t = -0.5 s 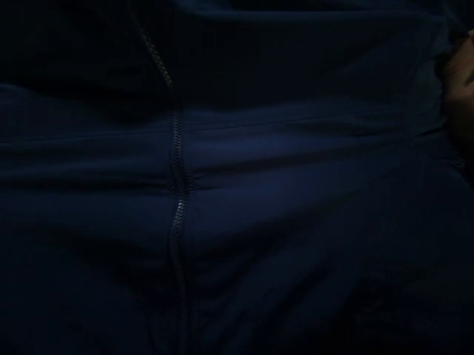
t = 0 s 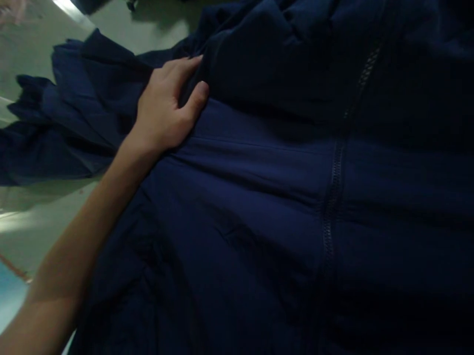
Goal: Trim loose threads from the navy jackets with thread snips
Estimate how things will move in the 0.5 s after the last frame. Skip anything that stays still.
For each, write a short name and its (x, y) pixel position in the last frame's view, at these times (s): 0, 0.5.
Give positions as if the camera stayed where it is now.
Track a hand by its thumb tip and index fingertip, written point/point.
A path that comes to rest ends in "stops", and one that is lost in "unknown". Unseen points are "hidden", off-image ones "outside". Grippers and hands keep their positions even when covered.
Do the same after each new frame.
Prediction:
navy hooded zip jacket: (311, 187) (316, 208)
left hand: (208, 88)/(198, 62) (199, 71)/(198, 49)

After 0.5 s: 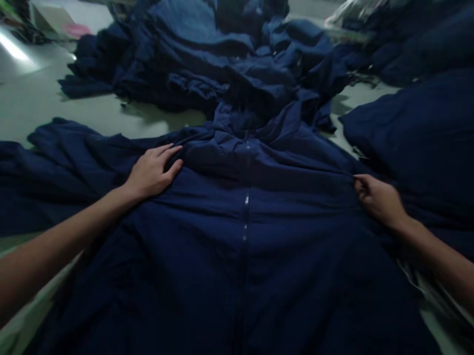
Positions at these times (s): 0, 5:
navy hooded zip jacket: (247, 227) (263, 218)
right hand: (351, 182)/(354, 177) outside

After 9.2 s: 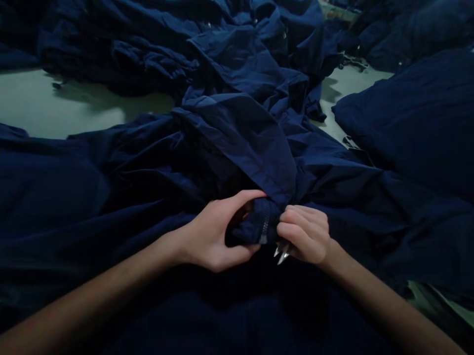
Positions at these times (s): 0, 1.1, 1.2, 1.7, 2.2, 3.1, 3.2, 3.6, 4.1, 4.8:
navy hooded zip jacket: (256, 271) (256, 282) (255, 281) (254, 278) (253, 282) (251, 281) (250, 281) (252, 279) (252, 279) (233, 252)
metal thread snips: (283, 251) (291, 257) (291, 253) (294, 239) (293, 224) (293, 246) (289, 238) (295, 239) (287, 247) (290, 236)
left hand: (257, 247)/(268, 200) (268, 263)/(262, 232) (268, 258)/(259, 243) (258, 233)/(250, 246) (260, 237)/(269, 239) (258, 241)/(268, 246) (258, 238)/(268, 244) (255, 228)/(264, 236) (258, 230)/(263, 237) (257, 226)/(262, 231)
right hand: (282, 236)/(277, 244) (270, 243)/(268, 235) (273, 238)/(266, 236) (270, 225)/(269, 222) (266, 220)/(269, 216) (263, 228)/(257, 224) (267, 223)/(257, 216) (267, 230)/(264, 221) (265, 229)/(265, 231) (270, 226)/(270, 235)

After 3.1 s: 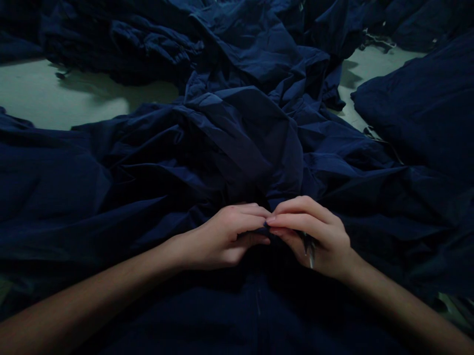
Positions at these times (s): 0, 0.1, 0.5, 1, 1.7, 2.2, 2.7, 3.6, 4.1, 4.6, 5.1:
navy hooded zip jacket: (257, 276) (257, 275) (258, 270) (257, 271) (232, 278) (252, 296) (255, 289) (259, 289) (259, 289) (260, 293) (261, 294)
metal thread snips: (310, 250) (305, 241) (312, 243) (302, 251) (305, 238) (312, 242) (293, 237) (283, 244) (298, 240) (304, 255) (312, 250)
left hand: (268, 242)/(279, 247) (268, 239)/(279, 245) (265, 228)/(275, 237) (268, 230)/(274, 237) (268, 225)/(272, 230) (270, 229)/(268, 225) (267, 229)/(271, 238) (263, 232)/(273, 248) (266, 234)/(276, 248) (270, 246)/(274, 250) (277, 255)/(262, 262)
right hand: (274, 228)/(268, 225) (279, 223)/(267, 215) (279, 231)/(277, 221) (277, 229)/(277, 232) (282, 226)/(282, 236) (307, 261)/(293, 227) (288, 240)/(281, 229) (282, 242)/(275, 245) (291, 239)/(287, 235) (273, 259)/(272, 234) (286, 240)/(292, 246)

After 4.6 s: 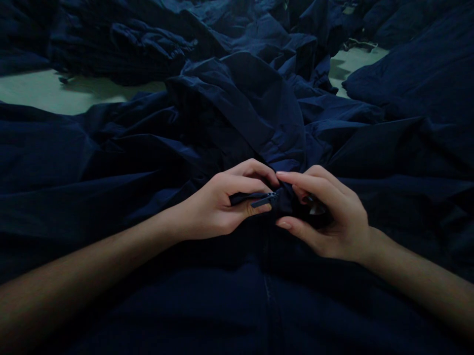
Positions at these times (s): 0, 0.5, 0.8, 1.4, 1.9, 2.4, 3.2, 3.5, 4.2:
metal thread snips: (313, 205) (322, 203) (317, 203) (326, 219) (329, 205) (317, 231) (327, 220) (326, 207) (290, 206)
left hand: (275, 208)/(279, 213) (282, 212)/(266, 226) (276, 204)/(271, 226) (276, 217)/(281, 227) (280, 233)/(285, 221) (279, 226)/(269, 223) (279, 221)/(276, 218) (278, 217)/(277, 215) (270, 207)/(265, 214)
right hand: (278, 222)/(274, 184) (291, 199)/(299, 205) (282, 200)/(288, 206) (283, 207)/(284, 208) (289, 191)/(300, 199) (285, 217)/(279, 212) (294, 207)/(294, 213) (318, 230)/(304, 190) (281, 213)/(280, 200)

